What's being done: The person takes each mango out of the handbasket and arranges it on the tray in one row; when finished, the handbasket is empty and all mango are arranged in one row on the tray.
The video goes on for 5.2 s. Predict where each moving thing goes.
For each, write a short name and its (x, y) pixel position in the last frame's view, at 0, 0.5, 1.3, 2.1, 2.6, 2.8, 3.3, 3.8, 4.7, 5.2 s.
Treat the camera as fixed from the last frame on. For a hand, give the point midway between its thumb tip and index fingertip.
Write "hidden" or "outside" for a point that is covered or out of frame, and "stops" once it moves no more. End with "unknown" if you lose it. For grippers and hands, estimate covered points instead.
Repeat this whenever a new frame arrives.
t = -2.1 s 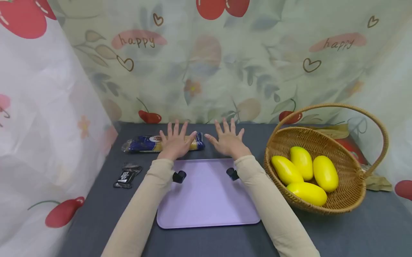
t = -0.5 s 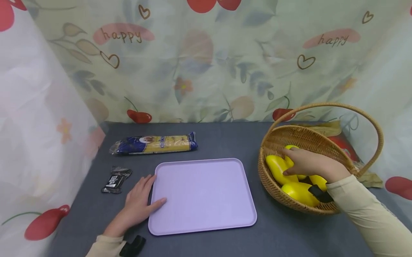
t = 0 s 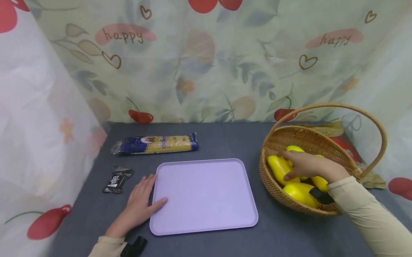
yellow mango: (282, 170) (281, 170) (283, 164) (288, 156) (261, 164) (231, 167) (189, 172) (183, 175) (169, 177) (166, 177)
right hand: (275, 165) (276, 166) (278, 160) (283, 151) (256, 161) (228, 164) (188, 168) (182, 171) (170, 174) (168, 173)

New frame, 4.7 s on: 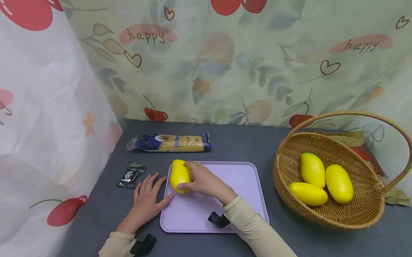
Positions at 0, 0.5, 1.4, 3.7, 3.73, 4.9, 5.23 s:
yellow mango: (313, 170) (313, 170) (313, 170) (302, 165) (302, 165) (265, 168) (218, 176)
right hand: (182, 173) (180, 172) (230, 172) (296, 161) (296, 160) (262, 168) (219, 173)

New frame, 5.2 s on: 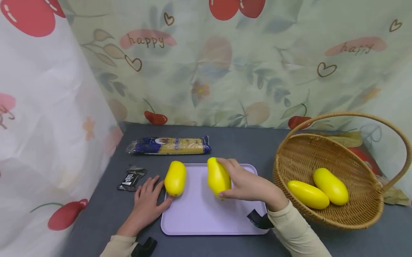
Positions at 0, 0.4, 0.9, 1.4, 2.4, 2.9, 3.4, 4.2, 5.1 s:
yellow mango: (218, 178) (202, 180) (199, 179) stops
yellow mango: (331, 186) (331, 186) (331, 186) (331, 186) (331, 186) (331, 186) (330, 185) (329, 185) (324, 168)
right hand: (219, 175) (202, 175) (199, 175) (198, 174) (248, 167) (307, 167) (320, 180) (319, 179) (318, 166)

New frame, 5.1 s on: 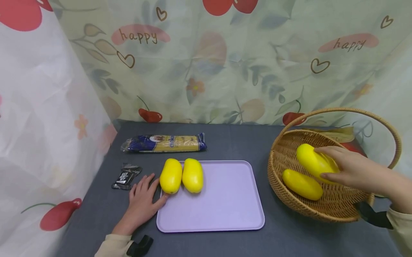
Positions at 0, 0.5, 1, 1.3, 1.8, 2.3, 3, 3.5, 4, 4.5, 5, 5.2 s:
yellow mango: (317, 163) (294, 162) (268, 160) (242, 169) (220, 174) (217, 175) stops
right hand: (312, 162) (292, 162) (268, 160) (242, 169) (221, 173) (217, 176) (218, 177) (218, 177) (227, 176) (272, 172) (286, 166) (282, 169)

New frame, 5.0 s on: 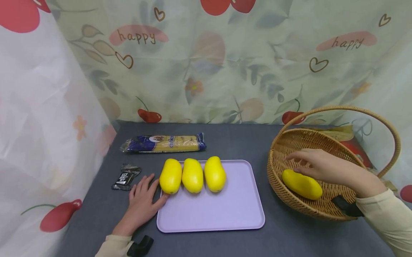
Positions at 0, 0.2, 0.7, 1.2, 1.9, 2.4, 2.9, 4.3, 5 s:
yellow mango: (302, 184) (302, 184) (301, 185) (296, 172) (290, 173) (288, 173) (287, 173) (307, 162) (268, 170)
right hand: (286, 165) (281, 168) (280, 174) (284, 158) (282, 161) (285, 165) (284, 167) (306, 160) (269, 170)

